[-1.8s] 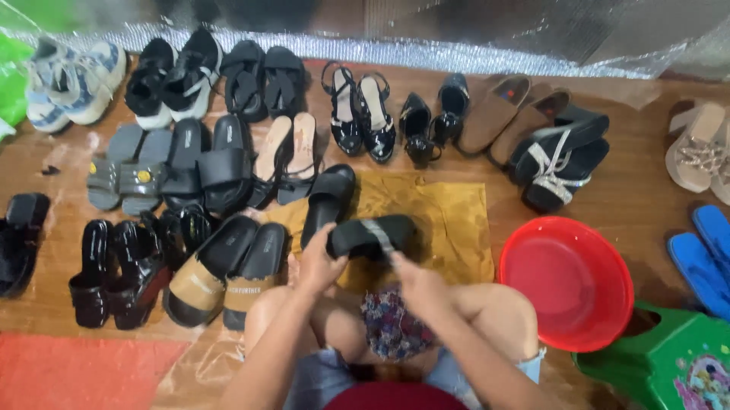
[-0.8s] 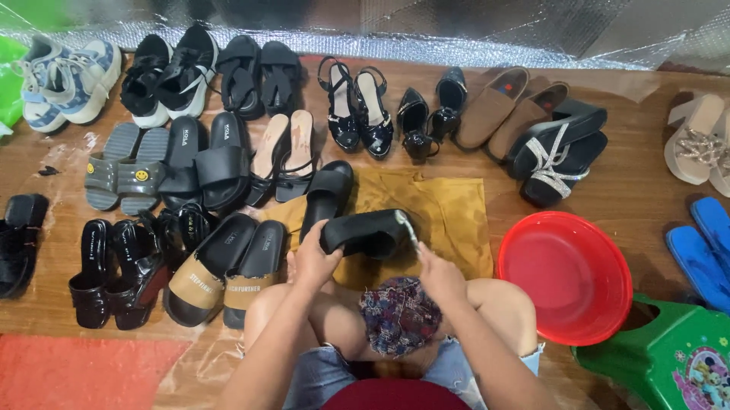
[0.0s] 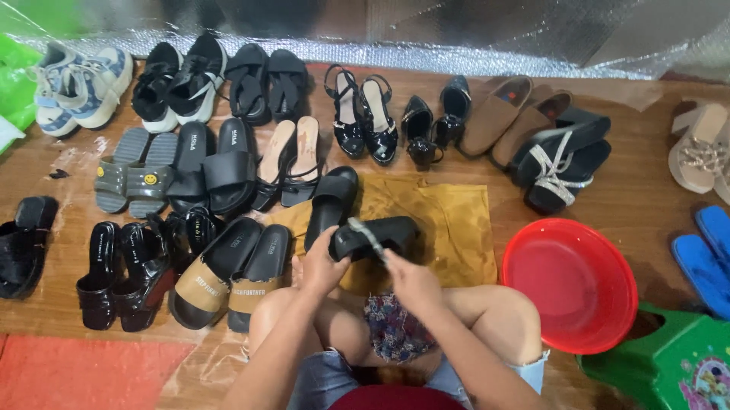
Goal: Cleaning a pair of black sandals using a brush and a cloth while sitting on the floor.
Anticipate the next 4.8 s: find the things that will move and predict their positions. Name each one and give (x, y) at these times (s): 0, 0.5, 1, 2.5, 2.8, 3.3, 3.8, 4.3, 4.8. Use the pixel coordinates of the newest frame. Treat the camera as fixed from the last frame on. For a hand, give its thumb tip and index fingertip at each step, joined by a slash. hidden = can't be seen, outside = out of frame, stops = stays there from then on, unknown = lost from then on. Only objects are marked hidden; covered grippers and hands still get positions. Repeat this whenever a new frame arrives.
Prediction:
toothbrush: (370, 238) (409, 234) (422, 233) (567, 278) (581, 276) (509, 236) (390, 231) (406, 233) (377, 231)
right hand: (394, 265)/(384, 249) (421, 260)/(413, 247) (428, 252)/(423, 244) (574, 300)/(577, 296) (579, 305)/(581, 300) (508, 260)/(513, 245) (400, 263)/(394, 242) (409, 262)/(404, 246) (395, 266)/(386, 247)

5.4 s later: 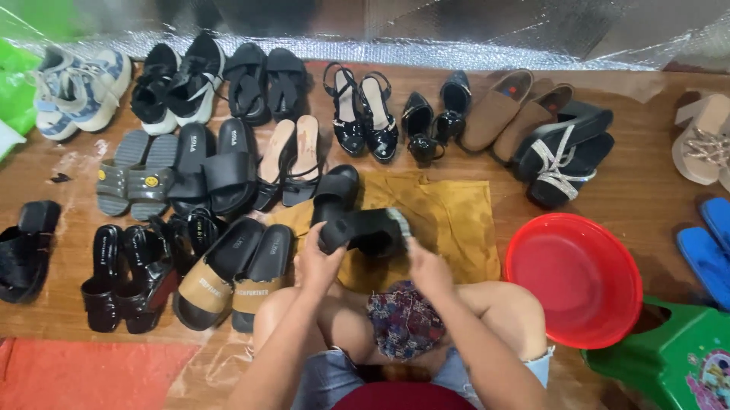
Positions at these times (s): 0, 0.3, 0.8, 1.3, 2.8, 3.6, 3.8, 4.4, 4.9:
toothbrush: (404, 229) (368, 233) (373, 232) (354, 239) (399, 237) (421, 235) (396, 245) (362, 251) (401, 233)
left hand: (345, 246)/(325, 224) (345, 242)/(325, 224) (348, 246)/(329, 223) (351, 250)/(335, 223) (341, 251)/(330, 214) (370, 248)/(344, 209) (365, 258)/(352, 229) (365, 262)/(346, 238) (360, 257)/(338, 233)
right hand: (410, 254)/(404, 238) (389, 265)/(382, 243) (393, 265)/(382, 240) (378, 268)/(369, 248) (413, 264)/(409, 246) (432, 275)/(426, 252) (418, 281)/(409, 260) (393, 280)/(383, 261) (416, 265)/(409, 245)

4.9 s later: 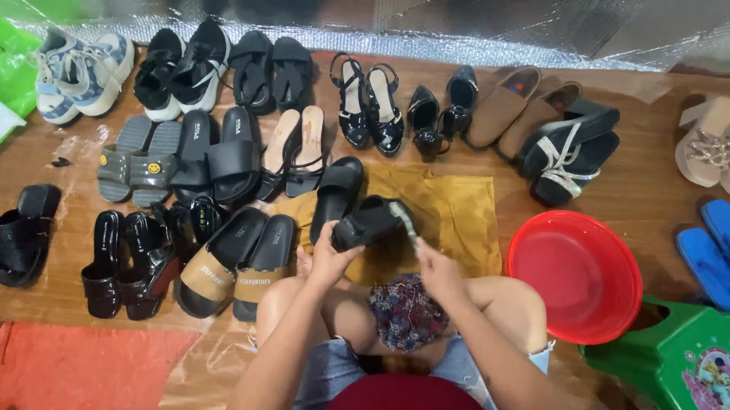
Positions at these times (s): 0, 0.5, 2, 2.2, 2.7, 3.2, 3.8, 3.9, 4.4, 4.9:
black slide sandal: (370, 223) (363, 221) (384, 221) (391, 222) (397, 221) (399, 220) (400, 222) (399, 221) (393, 221) (364, 223)
toothbrush: (407, 224) (419, 224) (420, 231) (407, 243) (421, 230) (411, 236) (413, 234) (408, 236) (419, 231) (395, 235)
left hand: (364, 247)/(343, 223) (347, 244)/(328, 221) (405, 241)/(385, 220) (414, 242)/(392, 220) (420, 244)/(398, 220) (423, 242)/(391, 211) (418, 245)/(390, 208) (420, 245)/(387, 206) (416, 242)/(382, 205) (383, 251)/(357, 220)
right hand: (421, 256)/(415, 237) (425, 248)/(419, 236) (448, 269)/(440, 252) (442, 276)/(433, 257) (448, 267)/(441, 247) (440, 273)/(432, 252) (441, 268)/(431, 249) (437, 272)/(426, 253) (447, 266)/(437, 248) (420, 269)/(412, 250)

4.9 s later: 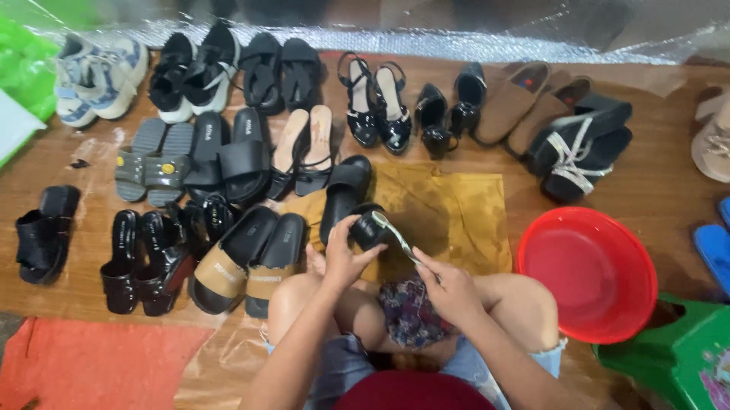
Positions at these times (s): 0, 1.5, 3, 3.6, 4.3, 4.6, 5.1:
black slide sandal: (367, 225) (382, 202) (360, 229) (358, 224) (369, 239) (371, 238) (370, 230)
toothbrush: (398, 237) (403, 227) (396, 226) (363, 239) (419, 236) (417, 238) (413, 224)
left hand: (386, 253)/(361, 222) (396, 220)/(371, 190) (341, 261)/(333, 230) (341, 249)/(324, 229) (329, 258)/(346, 224) (334, 257)/(354, 222) (337, 248)/(348, 218)
right hand: (423, 271)/(415, 251) (429, 261)/(420, 243) (416, 255)/(411, 245) (387, 262)/(384, 257) (428, 256)/(424, 253) (432, 258)/(429, 253) (429, 258)/(428, 263)

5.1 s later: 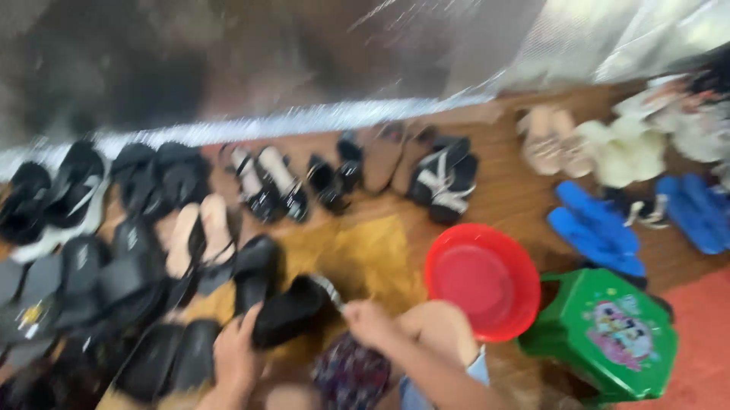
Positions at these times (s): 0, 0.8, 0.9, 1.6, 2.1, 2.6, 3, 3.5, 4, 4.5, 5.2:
black slide sandal: (289, 312) (287, 315) (292, 321) (290, 283) (261, 271) (264, 267) (278, 270) (277, 273) (258, 273) stops
toothbrush: (331, 292) (319, 309) (325, 311) (324, 289) (287, 331) (296, 271) (279, 285) (287, 284) (269, 289) (277, 292) (267, 281)
left hand: (258, 343)/(261, 307) (265, 353)/(249, 315) (256, 347)/(258, 321) (295, 324)/(272, 304) (270, 328)/(251, 295) (272, 330)/(253, 293) (285, 330)/(261, 296) (284, 332)/(260, 298) (272, 320)/(245, 296) (268, 312)/(240, 300) (265, 316)/(252, 295)
right hand: (355, 320)/(355, 326) (345, 333)/(340, 329) (349, 331)/(345, 322) (350, 316)/(339, 298) (333, 341)/(314, 324) (316, 300)/(304, 280) (290, 309)/(281, 289) (305, 309)/(290, 291) (301, 322)/(285, 299) (305, 318)/(295, 298) (289, 298)/(281, 278)

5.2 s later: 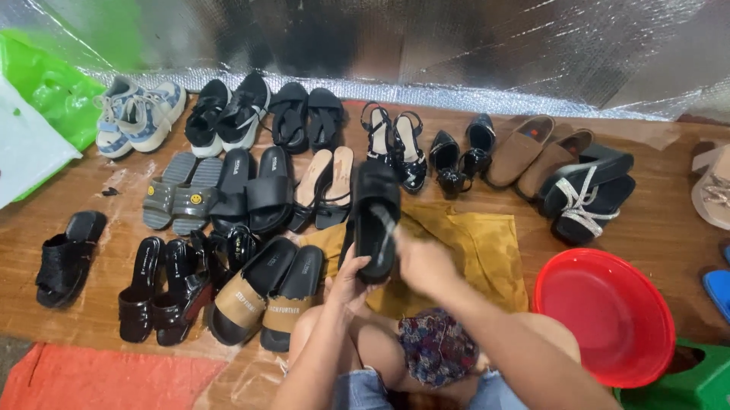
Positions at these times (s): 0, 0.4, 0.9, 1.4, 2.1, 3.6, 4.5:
toothbrush: (388, 223) (386, 216) (393, 209) (397, 210) (388, 226) (598, 304) (648, 364)
left hand: (376, 254)/(366, 233) (377, 252)/(365, 235) (383, 253)/(366, 238) (386, 250)/(357, 234) (369, 256)/(360, 226) (362, 259)/(355, 236) (359, 254)/(357, 232)
right hand: (405, 245)/(399, 226) (396, 241)/(393, 221) (404, 232)/(401, 213) (407, 233)/(407, 214) (409, 266)/(401, 240) (594, 327)/(599, 321) (644, 380)/(649, 388)

